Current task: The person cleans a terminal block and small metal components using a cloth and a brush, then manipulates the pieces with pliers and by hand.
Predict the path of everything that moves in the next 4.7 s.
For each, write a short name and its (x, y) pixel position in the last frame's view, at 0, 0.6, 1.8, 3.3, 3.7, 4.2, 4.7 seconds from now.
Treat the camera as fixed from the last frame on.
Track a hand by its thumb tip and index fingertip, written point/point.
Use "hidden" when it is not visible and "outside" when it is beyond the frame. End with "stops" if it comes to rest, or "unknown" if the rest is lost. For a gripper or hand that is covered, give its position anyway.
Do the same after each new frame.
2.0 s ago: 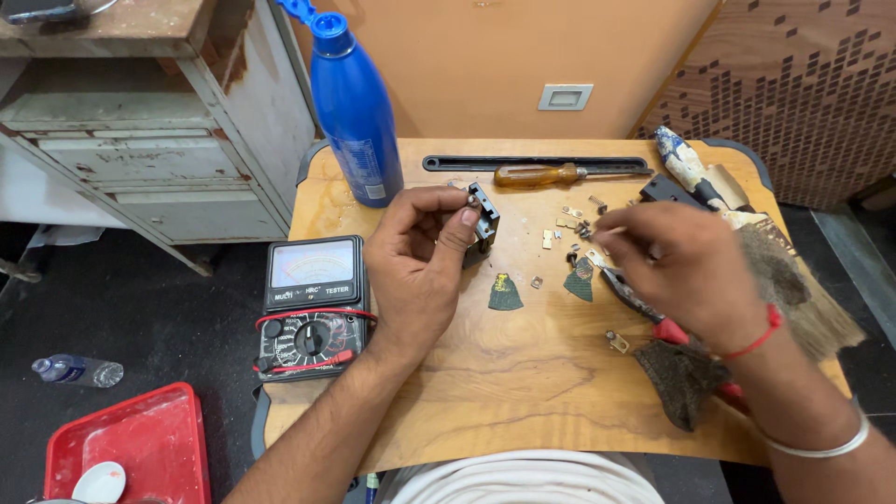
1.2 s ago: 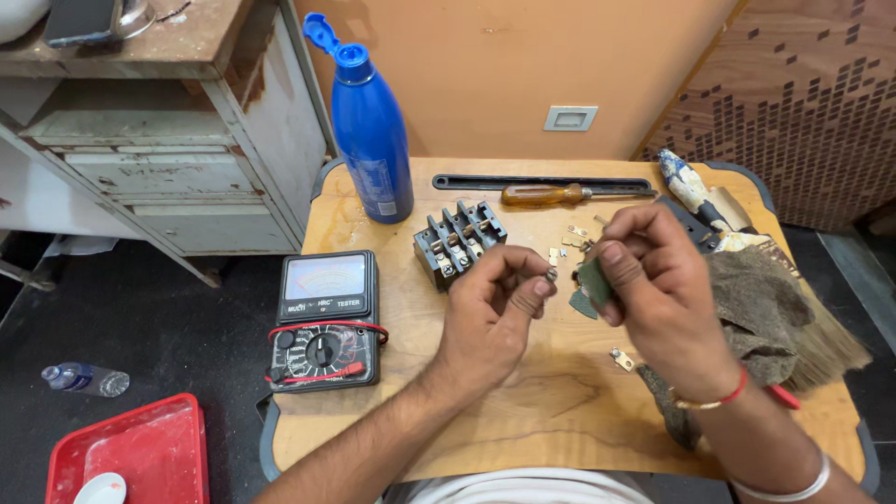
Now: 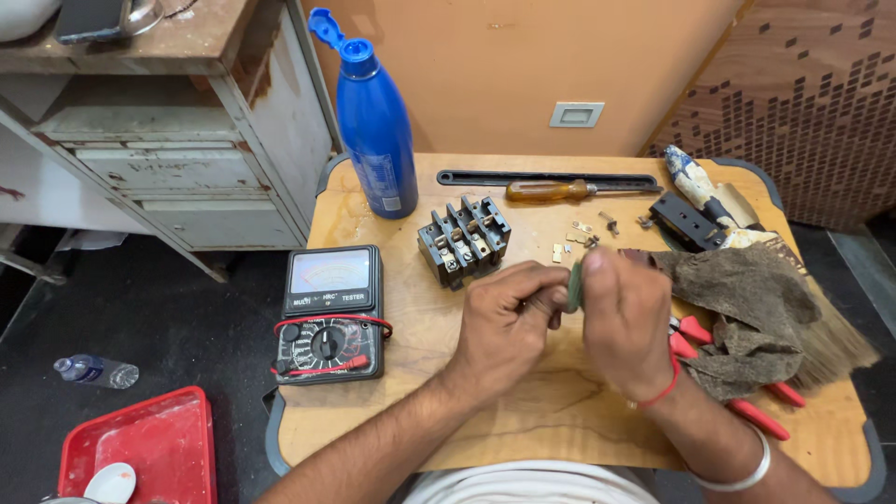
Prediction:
small metal contact piece: hidden hidden hidden (566, 297) (564, 297) (551, 282) (566, 276)
green sandpaper scrap with yellow print: (574, 287) (578, 282) (565, 311) (577, 282) (575, 288) (586, 296) (608, 298)
left hand: (559, 289)/(569, 284) (554, 285)/(566, 283) (543, 290)/(558, 283) (533, 294)/(557, 284) (533, 293)/(562, 287) (532, 282)/(542, 271) (558, 289)/(556, 270)
right hand: (594, 254)/(591, 291) (594, 260)/(590, 295) (588, 266)/(587, 301) (590, 265)/(587, 297) (590, 269)/(592, 303) (596, 268)/(602, 291) (576, 284)/(569, 280)

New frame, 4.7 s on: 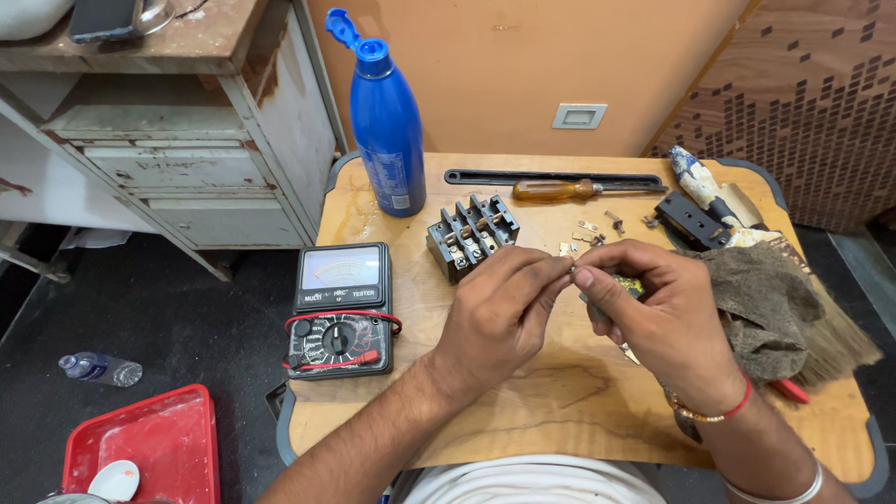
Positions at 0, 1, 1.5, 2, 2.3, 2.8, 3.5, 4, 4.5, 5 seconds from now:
small metal contact piece: (574, 270) (572, 273) (571, 274) hidden hidden hidden hidden hidden (601, 279) (602, 284)
green sandpaper scrap with yellow print: (616, 291) (588, 287) (577, 297) (591, 287) (596, 296) (592, 302) (599, 307) (604, 317) (599, 313) (606, 320)
left hand: (567, 281)/(565, 263) (580, 288)/(566, 301) (565, 274)/(551, 289) (576, 287)/(562, 296) (579, 286)/(570, 302) (581, 286)/(574, 310) (592, 306)/(580, 301) (596, 307)/(589, 302) (591, 306)/(586, 296) (596, 312)/(592, 295)
right hand: (583, 278)/(576, 274) (603, 261)/(614, 249) (595, 270)/(611, 258) (605, 261)/(622, 254) (619, 262)/(636, 260) (619, 269)/(638, 266) (617, 278)/(631, 270) (621, 273)/(636, 265) (620, 275)/(639, 268) (626, 270)/(645, 266)

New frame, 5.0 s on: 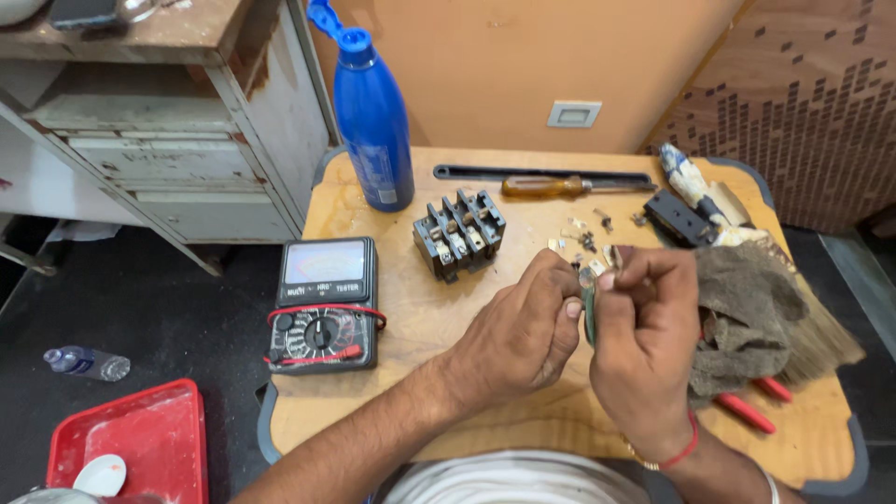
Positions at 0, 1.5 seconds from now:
green sandpaper scrap with yellow print: (589, 314) (607, 301)
left hand: (579, 304)/(575, 288) (558, 282)/(572, 306)
right hand: (610, 263)/(628, 259) (627, 273)/(656, 275)

